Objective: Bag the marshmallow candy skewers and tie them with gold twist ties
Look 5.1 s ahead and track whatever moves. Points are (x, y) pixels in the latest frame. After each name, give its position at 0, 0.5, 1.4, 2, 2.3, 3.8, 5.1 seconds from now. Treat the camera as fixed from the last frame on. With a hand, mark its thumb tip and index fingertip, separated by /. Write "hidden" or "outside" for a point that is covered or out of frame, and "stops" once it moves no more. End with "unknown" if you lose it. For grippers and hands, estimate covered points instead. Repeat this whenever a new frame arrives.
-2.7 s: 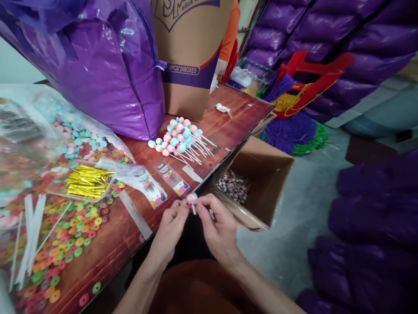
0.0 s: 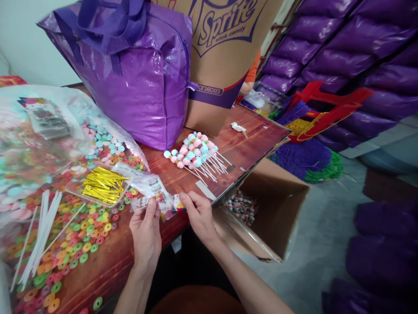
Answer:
clear printed candy bag: (159, 204) (154, 201) (152, 203) (153, 208) (156, 208) (79, 236) (54, 222)
pastel marshmallow skewer: hidden hidden (186, 208) (166, 211) (160, 208) (87, 233) (63, 223)
left hand: (157, 198)/(152, 205) (142, 193)/(141, 198) (139, 196)/(138, 199) (146, 200)/(148, 201) (159, 202)/(160, 199) (111, 239)/(119, 226) (75, 241)/(75, 241)
right hand: (182, 194)/(191, 210) (204, 172)/(202, 174) (214, 217)/(208, 220) (194, 219)/(190, 225) (183, 218)/(178, 224) (121, 233)/(122, 249) (122, 179)/(121, 181)

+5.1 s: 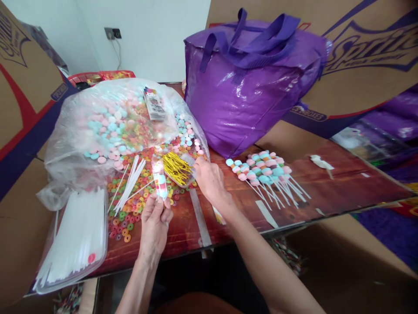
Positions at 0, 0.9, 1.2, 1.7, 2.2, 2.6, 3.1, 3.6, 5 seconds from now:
clear printed candy bag: (159, 178) (217, 188) (230, 194) (243, 204) (235, 194) (247, 197) (254, 217) (277, 219) hidden
pastel marshmallow skewer: (159, 181) (216, 191) (229, 197) (242, 204) (234, 197) (247, 199) (257, 219) (277, 220) hidden
gold twist tie: hidden (212, 208) (222, 217) (228, 220) (236, 224) (240, 223) (279, 237) (281, 251) hidden
left hand: (166, 199)/(162, 199) (214, 205)/(206, 211) (228, 215)/(219, 216) (233, 220)/(230, 216) (235, 217)/(224, 214) (239, 208)/(242, 212) (250, 220)/(252, 237) (288, 246)/(284, 254) (233, 210)/(225, 224)
right hand: (198, 167)/(194, 168) (216, 211)/(215, 217) (229, 214)/(229, 220) (233, 217)/(229, 219) (240, 223)/(228, 218) (249, 223)/(243, 226) (270, 236)/(267, 238) (282, 258)/(272, 268) (245, 207)/(244, 216)

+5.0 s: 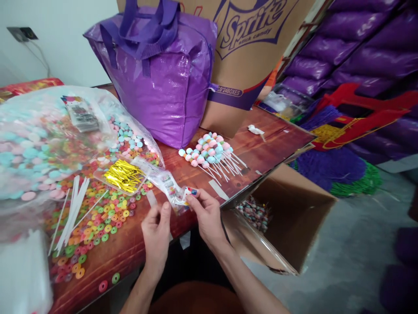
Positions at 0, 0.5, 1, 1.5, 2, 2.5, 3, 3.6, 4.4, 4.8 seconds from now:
clear printed candy bag: (181, 197) (171, 202) (168, 197) (161, 195) (157, 194) (158, 196) (160, 197) (160, 199) (164, 198) (164, 197)
pastel marshmallow skewer: hidden hidden hidden (197, 161) (194, 182) (192, 199) (192, 202) (183, 205) (172, 205) (170, 203)
left hand: (171, 203)/(171, 218) (170, 197)/(165, 203) (163, 194)/(160, 196) (154, 191)/(150, 196) (148, 189)/(149, 195) (151, 190)/(151, 195) (150, 191)/(150, 196) (156, 192)/(157, 197) (167, 196)/(169, 193) (167, 194)/(171, 194)
right hand: (186, 196)/(188, 203) (188, 196)/(194, 213) (187, 194)/(191, 211) (209, 164)/(209, 165) (216, 195)/(212, 201) (221, 212)/(214, 213) (221, 216)/(215, 217) (209, 217)/(205, 222) (192, 220)/(185, 223) (188, 219)/(188, 231)

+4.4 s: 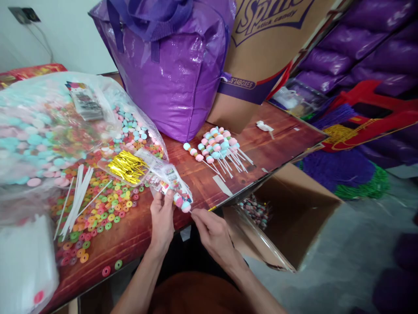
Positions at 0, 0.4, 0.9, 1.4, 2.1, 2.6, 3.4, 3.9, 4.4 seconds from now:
clear printed candy bag: (168, 191) (168, 190) (168, 186) (160, 192) (97, 195) (102, 191) (101, 189) (151, 183) (167, 189)
pastel marshmallow skewer: (176, 198) (174, 196) (169, 188) (158, 190) (98, 196) (103, 193) (102, 191) (151, 183) (167, 190)
gold twist tie: hidden hidden hidden hidden hidden hidden (148, 161) (143, 200) (163, 212)
left hand: (171, 189)/(173, 187) (171, 187)/(174, 187) (173, 190)/(176, 189) (173, 198)/(179, 197) (106, 208)/(112, 207) (110, 205)/(113, 213) (109, 204)/(108, 207) (151, 201)/(150, 207) (162, 206)/(162, 210)
right hand: (195, 214)/(188, 216) (191, 212)/(191, 224) (188, 217)/(193, 233) (181, 211)/(182, 223) (139, 168)/(137, 171) (141, 160)/(140, 161) (153, 164)/(151, 169) (158, 201)/(160, 208) (166, 207)/(164, 210)

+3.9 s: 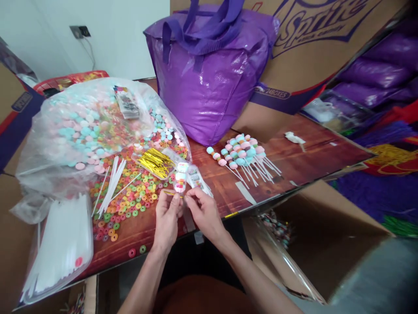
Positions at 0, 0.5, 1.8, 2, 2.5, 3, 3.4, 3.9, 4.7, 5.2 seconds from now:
clear printed candy bag: (181, 178) (196, 186) (203, 182) (215, 194) (227, 192) hidden hidden hidden hidden hidden
pastel marshmallow skewer: (181, 179) (196, 187) (203, 182) (215, 194) (227, 193) hidden hidden hidden hidden hidden
gold twist tie: (172, 193) (191, 206) (202, 204) (238, 215) (237, 213) hidden hidden hidden hidden hidden
clear printed candy bag: hidden hidden hidden hidden hidden (199, 182) (209, 188) (198, 192) (192, 188) (184, 186)
left hand: (182, 194)/(179, 200) (193, 199)/(189, 204) (199, 191)/(205, 193) (195, 191)/(210, 204) (238, 213)/(235, 216) (203, 187)/(203, 190) (205, 190)/(198, 189) (201, 190)/(196, 189) (185, 182)/(180, 184) (174, 179)/(171, 183)
right hand: (186, 196)/(186, 203) (195, 202)/(193, 204) (212, 198)/(208, 206) (221, 199)/(219, 208) (242, 223)/(236, 226) (276, 213)/(270, 211) (214, 193)/(211, 198) (214, 198)/(216, 209) (226, 172)/(223, 173) (231, 171)/(228, 171)

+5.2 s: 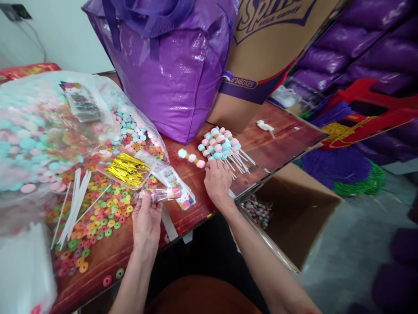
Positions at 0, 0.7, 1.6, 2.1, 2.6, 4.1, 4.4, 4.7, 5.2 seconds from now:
clear printed candy bag: (160, 194) (158, 196) (160, 202) (168, 201) (178, 197) (84, 212) (101, 199) (102, 197) (126, 188)
pastel marshmallow skewer: (192, 158) (194, 205) (184, 215) (180, 209) (181, 200) (84, 213) (100, 200) (101, 198) (126, 190)
left hand: (147, 187)/(145, 192) (137, 189)/(144, 190) (150, 192)/(153, 192) (159, 190)/(161, 191) (182, 196)/(182, 194) (97, 225)/(104, 214) (106, 218)/(112, 214) (110, 215)/(111, 216) (128, 207)/(125, 211)
right hand: (208, 168)/(206, 168) (217, 215)/(215, 222) (208, 223)/(207, 232) (202, 222)/(199, 230) (197, 217)/(192, 221) (141, 195)/(138, 204) (145, 167)/(142, 170) (144, 166)/(141, 164) (137, 210)/(136, 215)

